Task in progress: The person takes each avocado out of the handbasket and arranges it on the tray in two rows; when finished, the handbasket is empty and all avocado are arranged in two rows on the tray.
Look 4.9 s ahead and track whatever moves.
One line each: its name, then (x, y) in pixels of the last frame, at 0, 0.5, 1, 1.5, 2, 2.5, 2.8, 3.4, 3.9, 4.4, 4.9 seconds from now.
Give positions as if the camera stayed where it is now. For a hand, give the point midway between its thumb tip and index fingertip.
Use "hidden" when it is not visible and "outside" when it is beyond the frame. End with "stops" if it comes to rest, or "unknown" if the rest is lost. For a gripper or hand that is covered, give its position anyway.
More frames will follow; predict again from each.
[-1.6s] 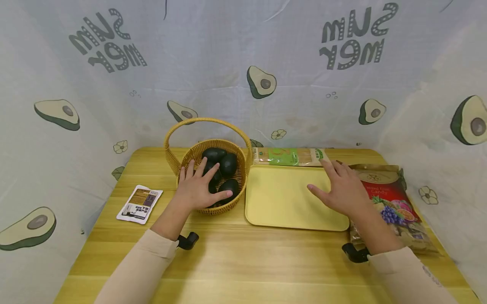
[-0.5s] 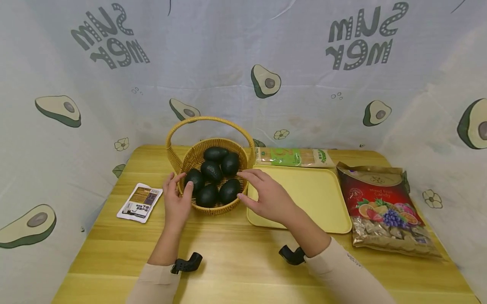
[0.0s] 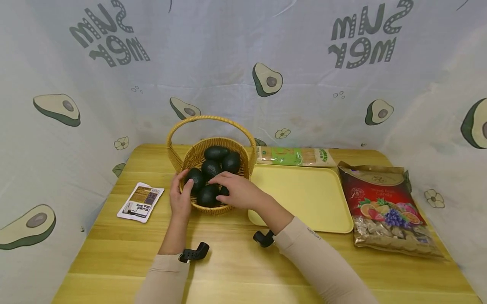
dark green avocado: (208, 196) (208, 197) (207, 195) (209, 180) (235, 172) (270, 159) (276, 160) (263, 174) (260, 171) stops
right hand: (221, 193) (215, 198) (213, 196) (216, 183) (246, 174) (287, 154) (291, 152) (271, 170) (270, 171) (270, 172) (274, 165)

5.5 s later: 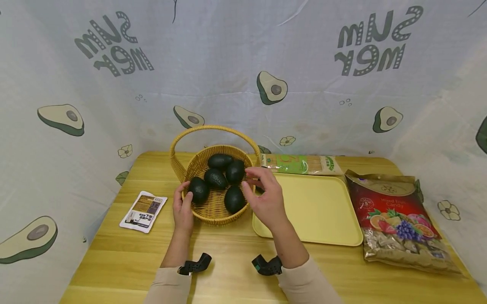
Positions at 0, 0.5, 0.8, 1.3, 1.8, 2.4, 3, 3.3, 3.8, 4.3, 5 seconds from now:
dark green avocado: (199, 190) (199, 190) (198, 189) (197, 193) (206, 187) (234, 180) (263, 174) (292, 169) (306, 179) (302, 183) (301, 182)
right hand: (252, 178) (213, 191) (203, 189) (201, 192) (209, 188) (239, 185) (272, 178) (301, 170) (315, 177) (311, 180) (311, 180)

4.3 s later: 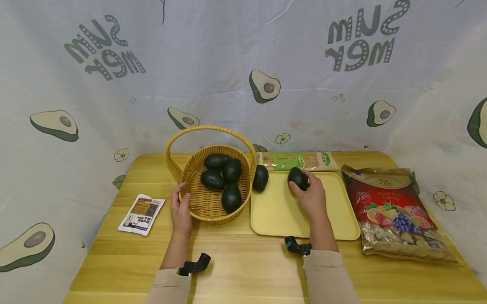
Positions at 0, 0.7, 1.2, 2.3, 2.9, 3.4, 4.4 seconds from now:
right hand: (307, 177) (308, 177) (310, 177) (300, 171) (288, 175) (272, 178) (249, 190)

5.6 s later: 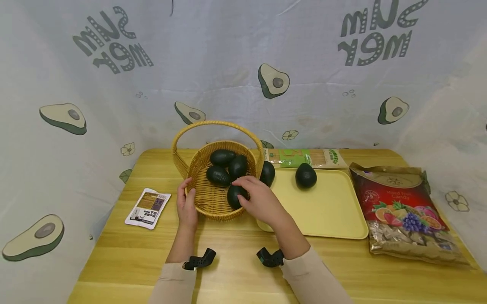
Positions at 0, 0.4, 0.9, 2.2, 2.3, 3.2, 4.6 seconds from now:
dark green avocado: (237, 195) (232, 198) (219, 196) (271, 175) (274, 174) (308, 168) (314, 168)
right hand: (244, 191) (240, 196) (227, 197) (279, 175) (282, 174) (318, 165) (325, 165)

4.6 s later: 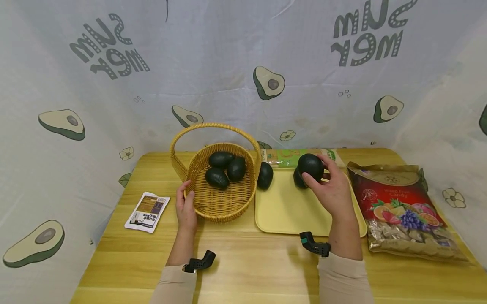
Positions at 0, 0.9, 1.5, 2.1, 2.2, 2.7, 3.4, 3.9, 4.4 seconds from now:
dark green avocado: (310, 168) (326, 176) (322, 180) (332, 179) (334, 179) (338, 177) (340, 175) stops
right hand: (322, 164) (337, 168) (333, 172) (343, 173) (345, 173) (352, 176) stops

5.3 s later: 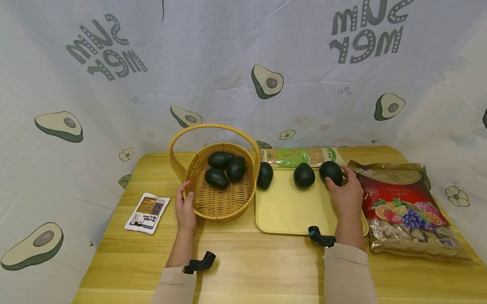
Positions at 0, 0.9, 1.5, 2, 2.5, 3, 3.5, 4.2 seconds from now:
right hand: (347, 171) (351, 171) (354, 162) (316, 156) (269, 173) (252, 185) (246, 190) (220, 179)

